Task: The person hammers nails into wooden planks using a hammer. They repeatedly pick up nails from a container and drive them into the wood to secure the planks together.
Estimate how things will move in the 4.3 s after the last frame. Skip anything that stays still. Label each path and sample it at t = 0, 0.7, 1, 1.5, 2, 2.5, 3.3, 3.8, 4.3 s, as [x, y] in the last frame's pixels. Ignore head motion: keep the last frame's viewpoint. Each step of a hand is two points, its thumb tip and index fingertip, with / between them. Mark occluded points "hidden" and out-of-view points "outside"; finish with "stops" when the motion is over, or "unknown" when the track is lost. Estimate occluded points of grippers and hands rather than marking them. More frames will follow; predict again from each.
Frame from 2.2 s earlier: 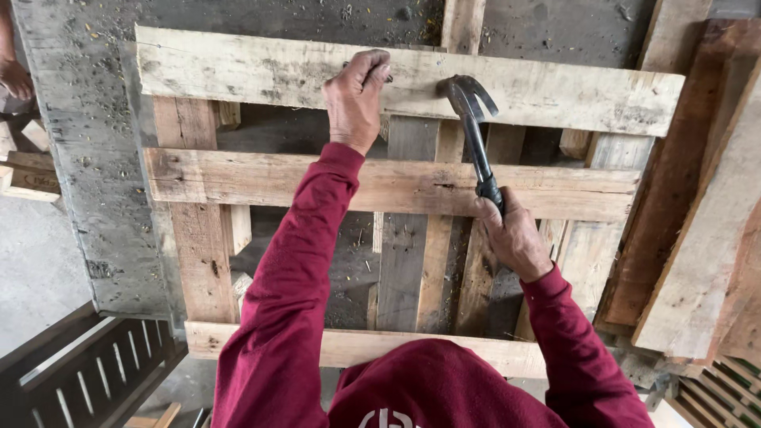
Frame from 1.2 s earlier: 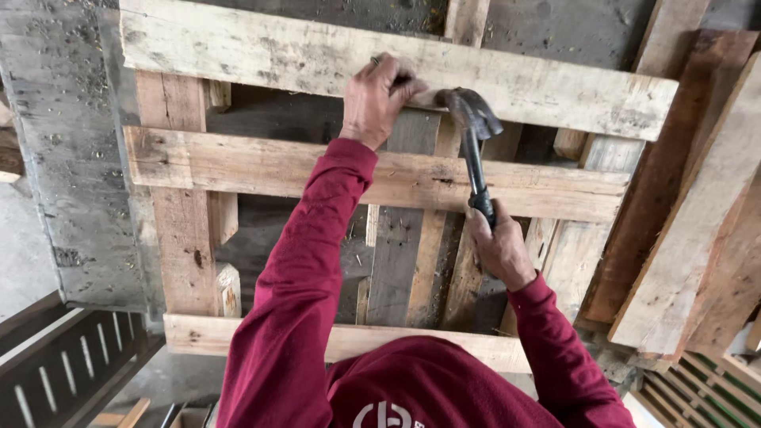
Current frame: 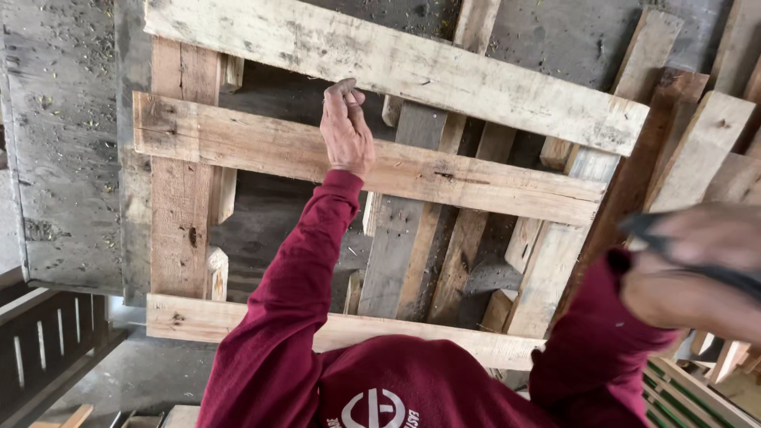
claw hammer with black grip: [725, 273] [466, 157] [494, 154] [557, 148] [635, 206] [613, 218] [655, 223] [667, 219] outside
left hand: [350, 92]/[352, 80] [344, 93]/[344, 71] [349, 93]/[346, 67] [352, 90]/[349, 82] [461, 113]/[460, 101] [607, 121]/[606, 115] [616, 120]/[614, 111] [611, 126]/[612, 118] [579, 60]/[555, 68]
right hand: [585, 224]/[582, 196] [460, 196]/[458, 193] [556, 197]/[544, 181] [503, 204]/[498, 183] [593, 240]/[584, 238] [594, 251]/[586, 248] [629, 260]/[610, 253] [639, 252]/[618, 245] [681, 249]/[666, 243]

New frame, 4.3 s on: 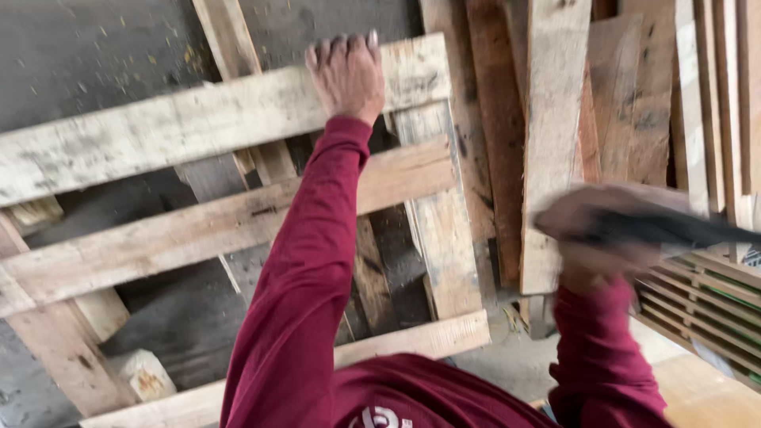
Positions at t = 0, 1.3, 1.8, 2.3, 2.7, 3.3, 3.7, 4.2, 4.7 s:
claw hammer with black grip: [702, 232] [649, 209] [516, 119] [450, 222] [360, 348] [174, 414] [150, 384] [167, 381] outside
left hand: [373, 36]/[363, 52] [358, 40]/[351, 51] [346, 28]/[339, 21] [300, 263]/[300, 250] [282, 370]/[260, 367] outside [197, 369]/[193, 365] [221, 322]/[211, 323] [230, 338]/[222, 338]
right hand: [540, 192]/[527, 189] [649, 242]/[605, 204] [518, 194]/[507, 195] [453, 277]/[453, 256] [389, 382]/[393, 368] outside [187, 426]/[181, 420] [195, 427]/[201, 414] outside

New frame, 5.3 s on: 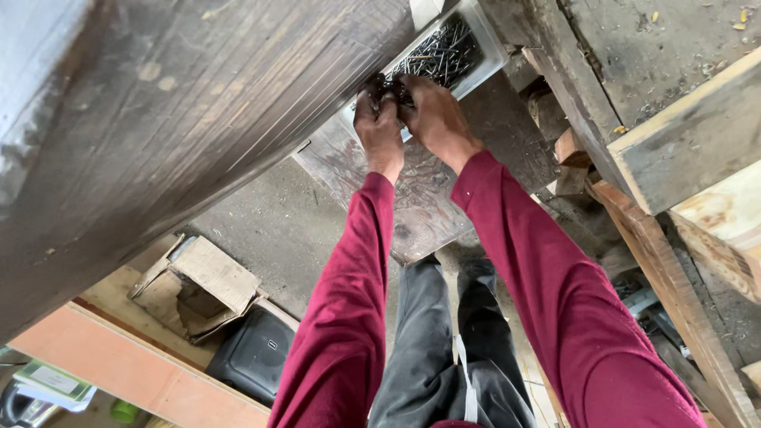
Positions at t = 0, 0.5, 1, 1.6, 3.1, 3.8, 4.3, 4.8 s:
handful of nails: [383, 93] [399, 107] [414, 107] [430, 103] [435, 95] [443, 93] [443, 105] [435, 104]
left hand: [389, 94]/[386, 79] [382, 88]/[396, 84] [395, 84]/[416, 85] [416, 84]/[442, 85] [427, 67]/[436, 87] [425, 65]/[448, 93] [445, 75]/[454, 110] [426, 79]/[443, 86]
right hand: [414, 111]/[401, 79] [414, 120]/[411, 104] [425, 123]/[424, 103] [433, 114]/[434, 85] [476, 75]/[477, 78] [449, 103]/[451, 68] [467, 96]/[467, 94] [464, 107]/[466, 99]

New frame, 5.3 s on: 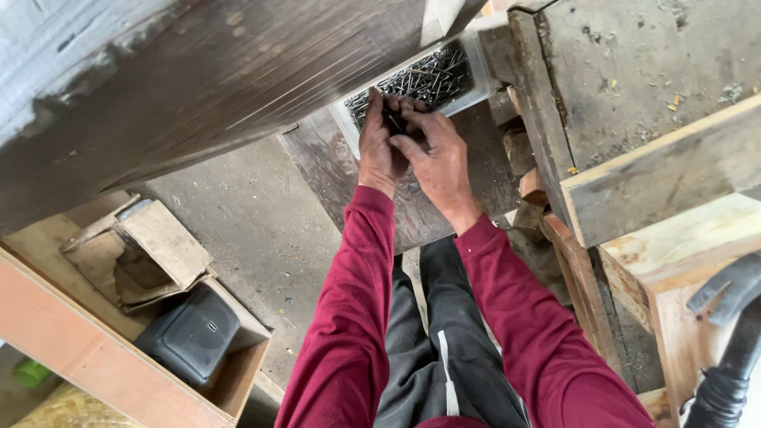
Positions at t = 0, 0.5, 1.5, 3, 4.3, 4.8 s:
claw hammer with black grip: [742, 348] [742, 348] [742, 348] outside outside outside
handful of nails: [395, 120] [529, 232] [635, 424] outside outside outside
left hand: [370, 92]/[391, 107] [544, 185]/[513, 215] [662, 422]/[667, 414] outside outside outside
right hand: [399, 141]/[405, 116] [538, 240]/[554, 232] outside [753, 392]/[749, 379] outside/[749, 348] outside

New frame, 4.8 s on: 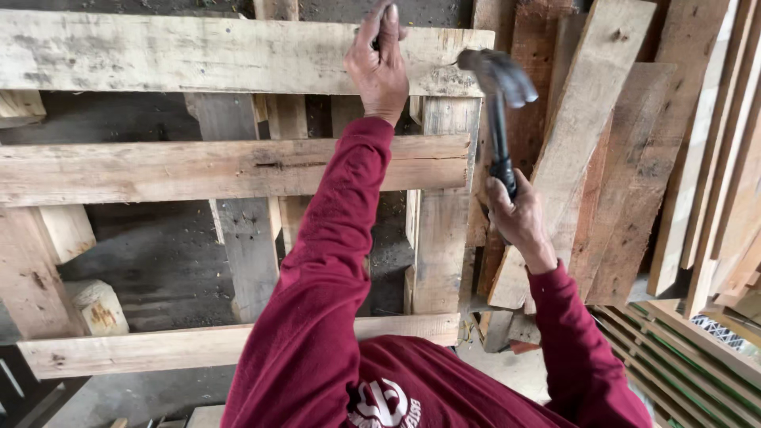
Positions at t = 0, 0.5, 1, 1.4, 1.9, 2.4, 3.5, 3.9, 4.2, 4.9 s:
claw hammer with black grip: [498, 133] [519, 132] [517, 136] [513, 139] [298, 166] [82, 172] outside outside outside outside
handful of nails: [376, 39] [385, 22] [385, 30] [381, 42] [197, 168] outside outside outside outside outside
left hand: [393, 18]/outside [397, 10]/[391, 1] [402, 24]/[392, 17] [368, 7]/[376, 16] [178, 142]/[184, 140] outside outside outside outside outside
right hand: [506, 185]/[503, 183] [514, 187]/[505, 190] [518, 193]/[522, 180] [526, 170]/[527, 166] [346, 205]/[361, 199] [183, 202]/[211, 206] [6, 186]/[76, 187] outside/[11, 181] outside outside

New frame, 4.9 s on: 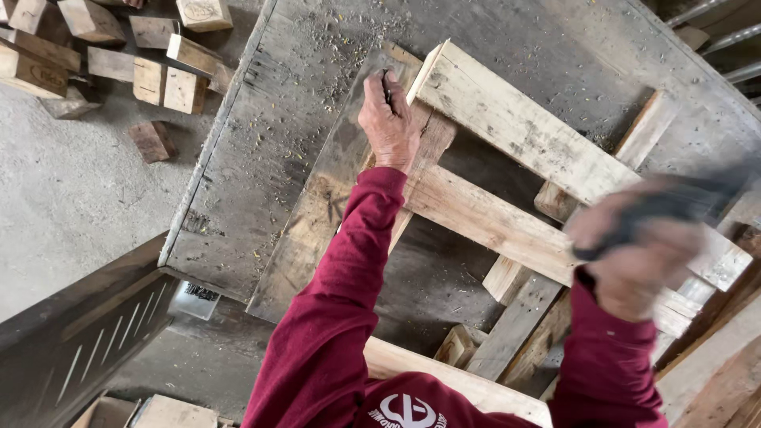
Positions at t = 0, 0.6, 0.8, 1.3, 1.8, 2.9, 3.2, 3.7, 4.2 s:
claw hammer with black grip: [690, 200] [734, 240] [496, 139] [557, 165] [540, 182] [579, 185] [759, 229] [759, 235] [497, 156]
handful of nails: [386, 89] [382, 91] [377, 84] [420, 103] [437, 83] [388, 68] [387, 63] [379, 68] [383, 74]
single steel nail: hidden hidden hidden [443, 81] [472, 85] [463, 83] hidden hidden hidden
left hand: [392, 76]/[388, 76] [387, 75]/[383, 78] [385, 74]/[383, 82] [440, 87]/[437, 78] [466, 90]/[468, 81] [393, 54]/[394, 62] [393, 57]/[392, 67] [384, 54]/[385, 64] [359, 55]/[374, 67]
right hand: [664, 230]/[607, 197] [659, 248]/[645, 197] [515, 190]/[511, 187] [532, 223]/[529, 213] [524, 226]/[518, 221] [574, 194]/[561, 200] [723, 217]/[683, 215] [698, 210]/[671, 197] [508, 197]/[507, 201]

